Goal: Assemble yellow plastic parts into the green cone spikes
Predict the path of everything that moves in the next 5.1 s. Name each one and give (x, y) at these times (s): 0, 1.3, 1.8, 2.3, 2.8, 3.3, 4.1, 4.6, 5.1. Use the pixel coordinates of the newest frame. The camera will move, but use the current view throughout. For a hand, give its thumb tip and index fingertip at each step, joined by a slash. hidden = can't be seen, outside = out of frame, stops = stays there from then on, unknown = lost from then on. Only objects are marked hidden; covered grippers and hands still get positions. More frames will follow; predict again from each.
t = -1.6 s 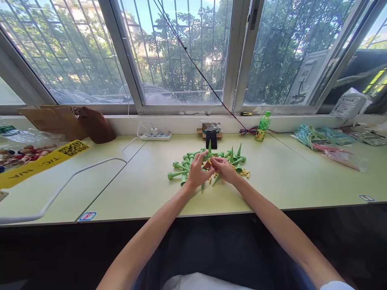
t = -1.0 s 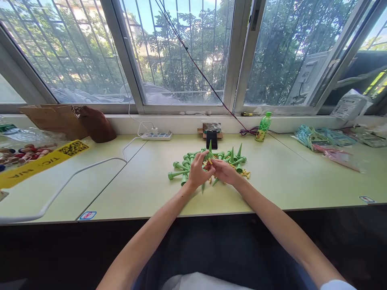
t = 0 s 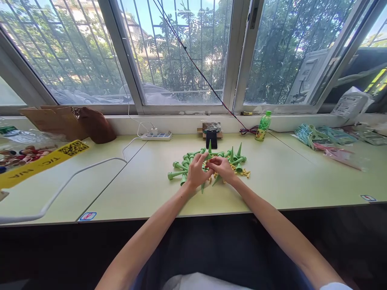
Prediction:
left hand: (209, 167)/(210, 154) (209, 168)/(210, 154) (208, 167)/(210, 153) (210, 166)/(211, 153) (209, 164)/(211, 151) (204, 154)/(206, 155) (208, 157)/(205, 161) (206, 158)/(206, 159) (207, 159)/(205, 160)

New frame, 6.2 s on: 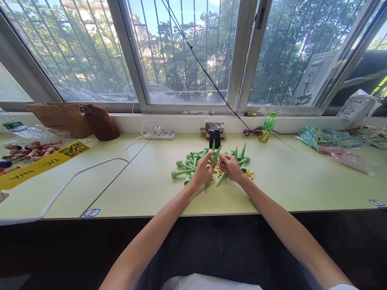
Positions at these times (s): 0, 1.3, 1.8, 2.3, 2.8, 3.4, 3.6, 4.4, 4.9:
left hand: (215, 163)/(217, 154) (216, 156)/(211, 164) (215, 159)/(213, 164) (216, 163)/(216, 163) (212, 157)/(214, 159) (213, 154)/(210, 168) (214, 156)/(210, 167) (218, 162)/(216, 167) (217, 163)/(218, 163)

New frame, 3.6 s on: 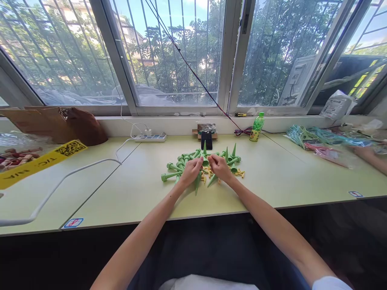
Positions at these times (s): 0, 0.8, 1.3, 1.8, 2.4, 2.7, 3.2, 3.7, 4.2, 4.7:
left hand: (204, 157)/(201, 169) (208, 163)/(207, 168) (207, 164)/(209, 164) (205, 163)/(211, 157) (204, 158)/(204, 165) (205, 159)/(204, 164) (207, 161)/(205, 162) (206, 164)/(209, 159) (199, 155)/(201, 165) (206, 158)/(205, 163)

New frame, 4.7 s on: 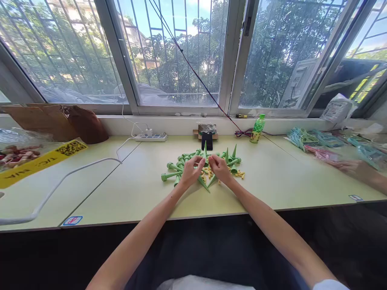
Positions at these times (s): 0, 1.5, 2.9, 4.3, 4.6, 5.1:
left hand: (206, 159)/(206, 163) (207, 158)/(201, 168) (204, 156)/(203, 165) (206, 160)/(207, 154) stops

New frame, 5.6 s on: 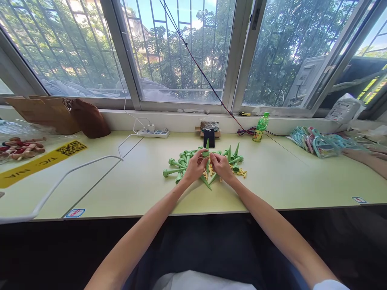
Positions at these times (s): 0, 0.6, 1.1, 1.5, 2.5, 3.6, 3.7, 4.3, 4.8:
green cone spike: (207, 164) (203, 157) (207, 164) (206, 166) hidden hidden hidden hidden hidden
left hand: (209, 158)/(209, 152) (206, 160)/(206, 155) (210, 167)/(211, 164) (208, 165)/(210, 163) (211, 165)/(214, 163) (210, 164)/(211, 166) stops
right hand: (210, 153)/(212, 164) (218, 147)/(216, 158) (218, 161)/(223, 169) (218, 171)/(223, 175) (214, 165)/(214, 162) (213, 161)/(213, 161) (213, 162)/(212, 162) (214, 158)/(216, 164) (217, 156)/(219, 160)

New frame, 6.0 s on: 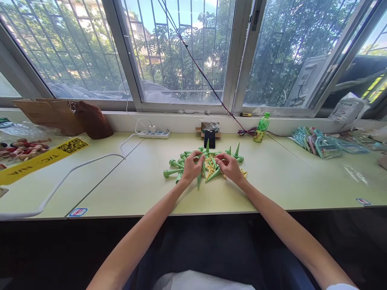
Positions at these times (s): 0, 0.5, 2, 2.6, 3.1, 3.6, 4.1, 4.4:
left hand: (206, 156)/(204, 156) (207, 156)/(205, 157) (211, 163)/(209, 156) stops

